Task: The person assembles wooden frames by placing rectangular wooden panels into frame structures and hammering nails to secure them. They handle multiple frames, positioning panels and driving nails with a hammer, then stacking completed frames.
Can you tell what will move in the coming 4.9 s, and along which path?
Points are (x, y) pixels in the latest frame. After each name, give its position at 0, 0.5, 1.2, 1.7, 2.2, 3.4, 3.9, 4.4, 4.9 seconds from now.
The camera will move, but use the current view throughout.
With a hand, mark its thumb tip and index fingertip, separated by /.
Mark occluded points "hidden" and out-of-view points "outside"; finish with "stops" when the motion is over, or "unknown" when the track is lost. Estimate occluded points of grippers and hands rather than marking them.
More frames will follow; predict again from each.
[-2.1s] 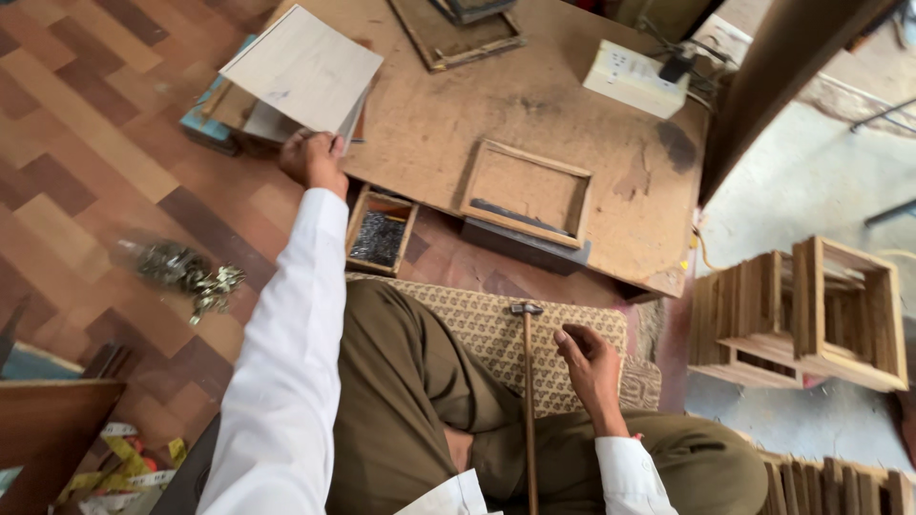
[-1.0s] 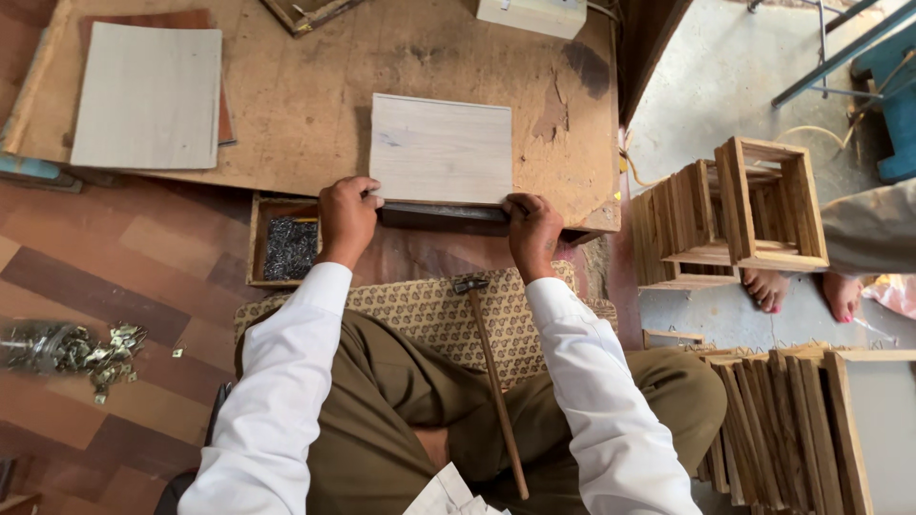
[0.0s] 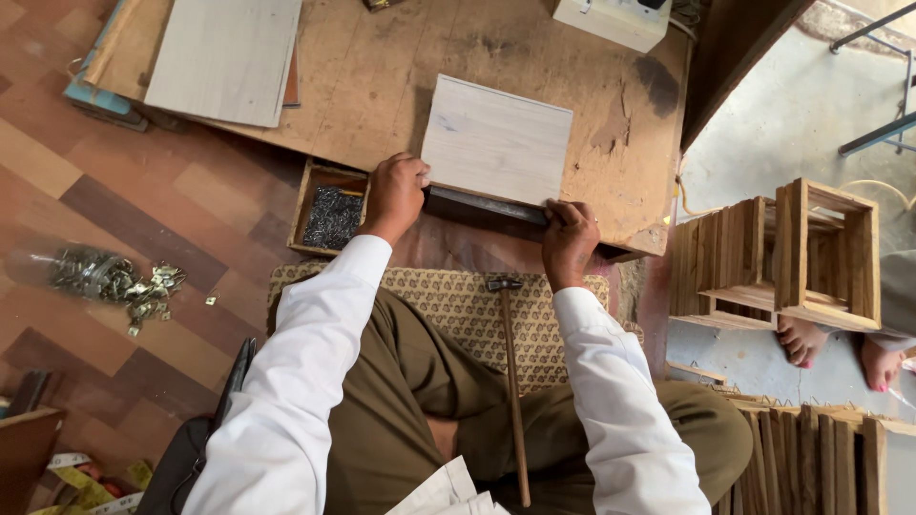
wooden-handled hammer: (512, 383) (512, 383) (512, 383) (512, 383) (511, 382) (585, 265) (606, 271) (571, 286) (560, 293)
left hand: (421, 176)/(425, 170) (340, 222)/(355, 210) (369, 173)/(370, 173) (537, 194)/(542, 191) (536, 198)/(537, 200) (531, 201)/(531, 200) (520, 196)/(525, 197) (521, 197)/(526, 197) (458, 177)/(463, 174)
right hand: (554, 211)/(551, 201) (555, 207)/(551, 202) (560, 207)/(553, 200) (555, 212)/(553, 205) (487, 386)/(508, 362) (564, 334)/(564, 330) (577, 329)/(585, 317) (567, 332)/(570, 323) (555, 324)/(556, 327)

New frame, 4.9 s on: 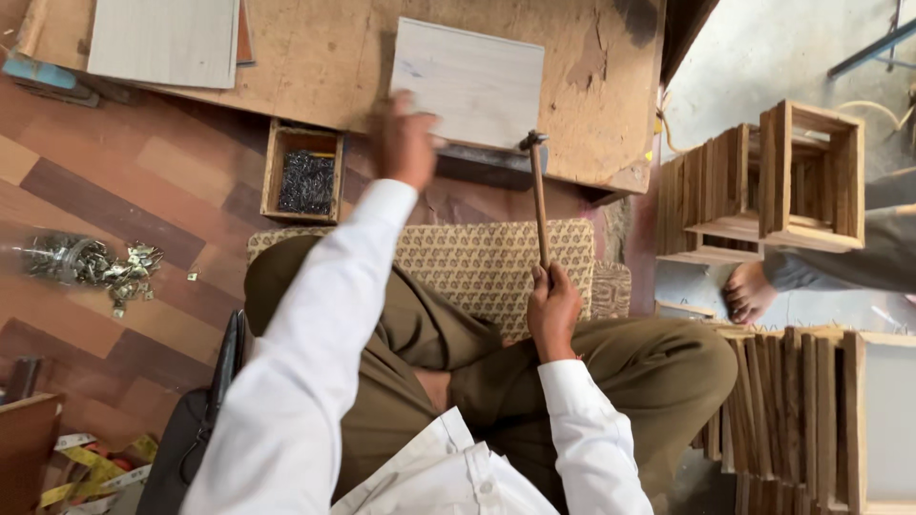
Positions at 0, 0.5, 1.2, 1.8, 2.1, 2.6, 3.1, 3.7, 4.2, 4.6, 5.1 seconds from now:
wooden-handled hammer: (542, 236) (514, 219) (496, 216) (497, 216) (498, 219) (498, 219) (499, 216) (495, 216) (500, 207) (500, 212) (516, 194)
left hand: (432, 127)/(437, 123) (421, 135)/(419, 132) (311, 188)/(328, 176) (314, 178)/(316, 180) (318, 183)/(314, 184) (315, 164)/(320, 155) (430, 126)/(433, 127) (434, 133)/(436, 130) (438, 131)/(437, 132) (417, 127)/(426, 120) (413, 121)/(416, 126)
right hand: (541, 270)/(543, 273) (515, 254)/(513, 251) (502, 251)/(503, 240) (501, 250)/(502, 241) (502, 250)/(506, 240) (503, 250)/(505, 240) (505, 252)/(509, 242) (502, 254)/(507, 242) (505, 250)/(513, 232) (509, 246)/(515, 236) (518, 243)/(522, 230)

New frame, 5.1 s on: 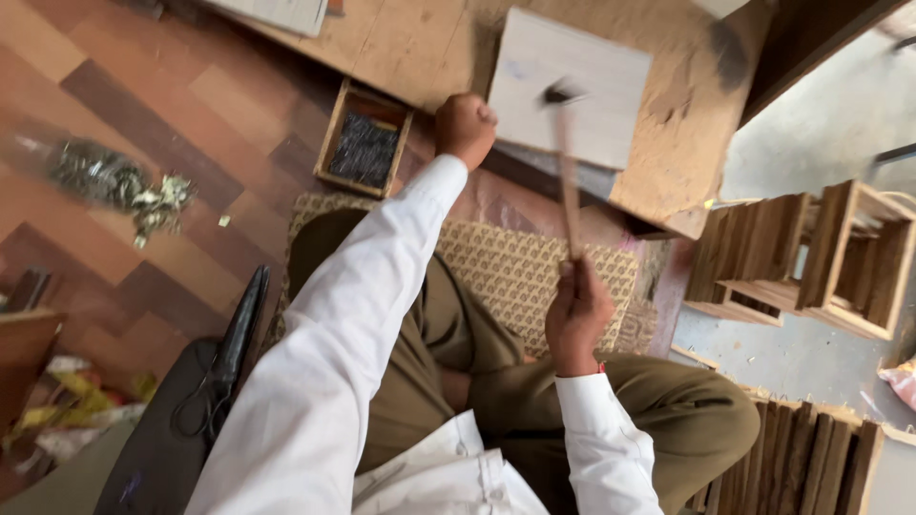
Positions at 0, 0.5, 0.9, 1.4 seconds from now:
light grey wooden panel: (568, 89) (568, 89) (566, 92) (581, 177)
wooden-handled hammer: (571, 215) (548, 229) (504, 358) (485, 376)
left hand: (482, 115)/(483, 120) (483, 110)/(488, 118) (484, 121)/(489, 99) (515, 228)/(512, 230)
right hand: (565, 264)/(570, 252) (551, 266)/(558, 256) (512, 389)/(502, 403) (578, 256)/(560, 250)

